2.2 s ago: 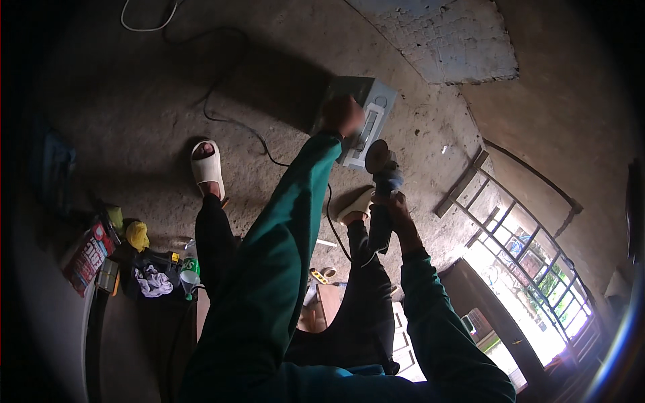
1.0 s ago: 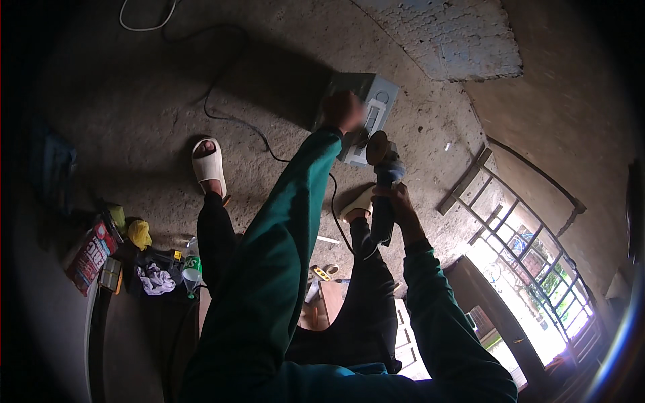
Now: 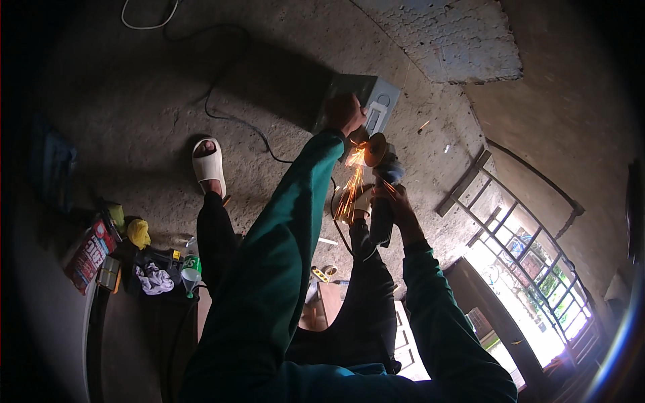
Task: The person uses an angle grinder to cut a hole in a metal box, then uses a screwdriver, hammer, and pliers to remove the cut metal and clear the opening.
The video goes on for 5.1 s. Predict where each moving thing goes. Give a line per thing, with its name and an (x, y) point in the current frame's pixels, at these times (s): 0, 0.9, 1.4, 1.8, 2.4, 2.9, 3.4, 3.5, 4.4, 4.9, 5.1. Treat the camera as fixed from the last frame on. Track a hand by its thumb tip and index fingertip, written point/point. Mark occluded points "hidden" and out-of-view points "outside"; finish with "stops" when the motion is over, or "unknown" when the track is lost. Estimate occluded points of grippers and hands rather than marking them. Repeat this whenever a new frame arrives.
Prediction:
blue angle grinder: (386, 179) (387, 178) (386, 178) (394, 177) (395, 162) (392, 163) (392, 166) (391, 166) (392, 164) (393, 161) (392, 168)
right hand: (376, 191)/(377, 189) (379, 191)/(379, 186) (377, 192)/(379, 188) (387, 189)/(386, 191) (387, 175)/(383, 172) (383, 176)/(383, 167) (385, 177)/(385, 169) (387, 174)/(384, 169) (384, 175)/(384, 176) (385, 173)/(384, 167) (383, 178)/(382, 177)

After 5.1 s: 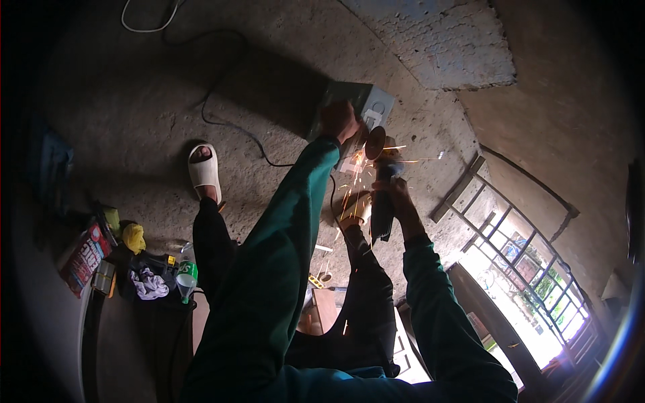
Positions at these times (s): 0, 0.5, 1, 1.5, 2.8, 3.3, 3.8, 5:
blue angle grinder: (386, 174) (392, 202) (381, 235) (377, 233) (384, 187) (372, 172) (375, 164) (377, 162)
left hand: (360, 116)/(346, 111) (330, 124)/(321, 121) (309, 216)/(300, 207) (357, 276)/(340, 263) (326, 121)/(325, 115) (368, 90)/(365, 83) (369, 89)/(365, 82) (371, 89)/(362, 86)
right hand: (377, 185)/(376, 184) (384, 209)/(381, 206) (375, 239)/(374, 237) (368, 235)/(370, 231) (375, 201)/(375, 195) (362, 184)/(366, 176) (366, 176)/(369, 170) (366, 174)/(370, 169)

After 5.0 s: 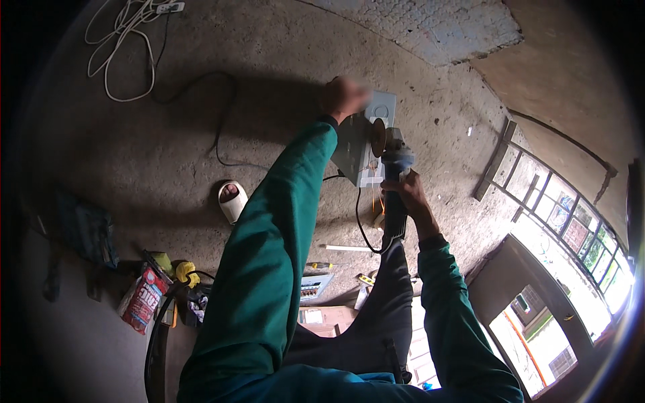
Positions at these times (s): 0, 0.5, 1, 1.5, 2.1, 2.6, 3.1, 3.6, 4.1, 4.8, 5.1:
blue angle grinder: (395, 169) (395, 169) (395, 170) (414, 200) (429, 232) (430, 234) (421, 221) (410, 191) (407, 184) stops
gray metal box: (364, 136) (366, 137) (367, 137) (368, 137) (361, 135) (359, 134) (358, 149) stops
left hand: (370, 93)/(360, 92) (370, 93)/(362, 91) (371, 94)/(363, 92) (368, 96)/(357, 90) (377, 187)/(337, 173) (366, 181)/(338, 169) (314, 165)/(320, 128) (318, 166)/(320, 126) stops
right hand: (386, 185)/(391, 177) (386, 186)/(390, 177) (386, 185)/(388, 177) (405, 212)/(405, 209) (417, 243)/(417, 235) (419, 244)/(419, 236) (413, 236)/(412, 228) (407, 210)/(405, 198) (403, 207)/(404, 197) (402, 199)/(402, 190) (405, 201)/(405, 191)

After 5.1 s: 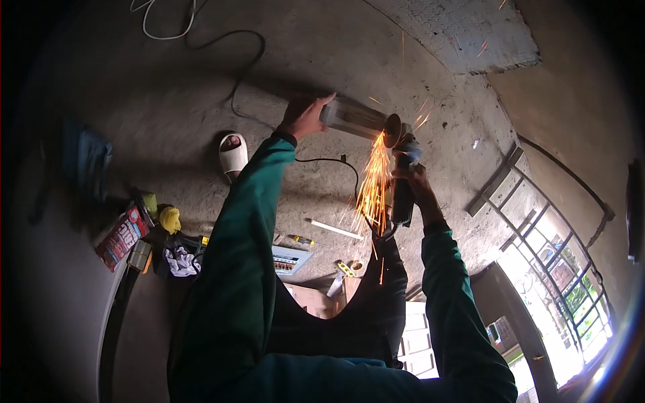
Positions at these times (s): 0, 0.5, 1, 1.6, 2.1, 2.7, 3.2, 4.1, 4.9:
blue angle grinder: (404, 161) (409, 166) (396, 174) (370, 157) (379, 164) (389, 197) (363, 194) (159, 109) (160, 111)
left hand: (325, 129)/(332, 93) (328, 127)/(337, 91) (329, 128)/(334, 92) (336, 114)/(328, 99) (340, 122)/(326, 109) (368, 256)/(350, 233) (356, 252)/(341, 236) (182, 114)/(177, 120) (180, 111)/(167, 120)
right hand: (397, 178)/(399, 170) (403, 175)/(403, 175) (392, 185)/(390, 184) (363, 174)/(363, 165) (371, 173)/(372, 172) (375, 202)/(379, 201) (353, 206)/(359, 193) (297, 196)/(304, 181) (300, 209)/(307, 203)

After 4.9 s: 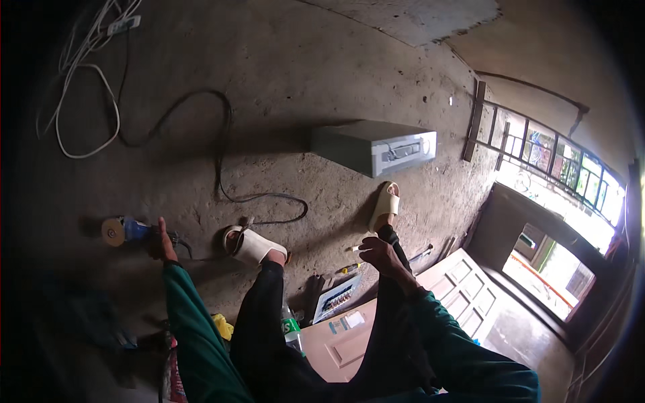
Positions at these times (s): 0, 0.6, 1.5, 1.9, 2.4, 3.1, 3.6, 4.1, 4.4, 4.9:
blue angle grinder: (137, 233) (145, 245) stops
gray metal box: (375, 147) (375, 147) (363, 118) (370, 135) (375, 136) (375, 136) (381, 140) stops
yellow and black screwdriver: (348, 269) (348, 269) (348, 269) (348, 269) (356, 264) (394, 282) (501, 244) (473, 193) (470, 190) (477, 195)
left hand: (160, 221)/(150, 237) (312, 199)/(305, 145) (332, 120)/(330, 84) (345, 144)/(348, 117) (351, 151)/(364, 118) (359, 153)/(367, 112) (360, 162)/(363, 125) stops
right hand: (361, 256)/(362, 245) (392, 268)/(392, 255) (324, 277)/(323, 277) (335, 257)/(335, 262) (341, 265)/(346, 268) (399, 285)/(400, 283) (535, 250)/(521, 258) (499, 179)/(487, 180) (498, 173)/(486, 176) (500, 181)/(493, 186)

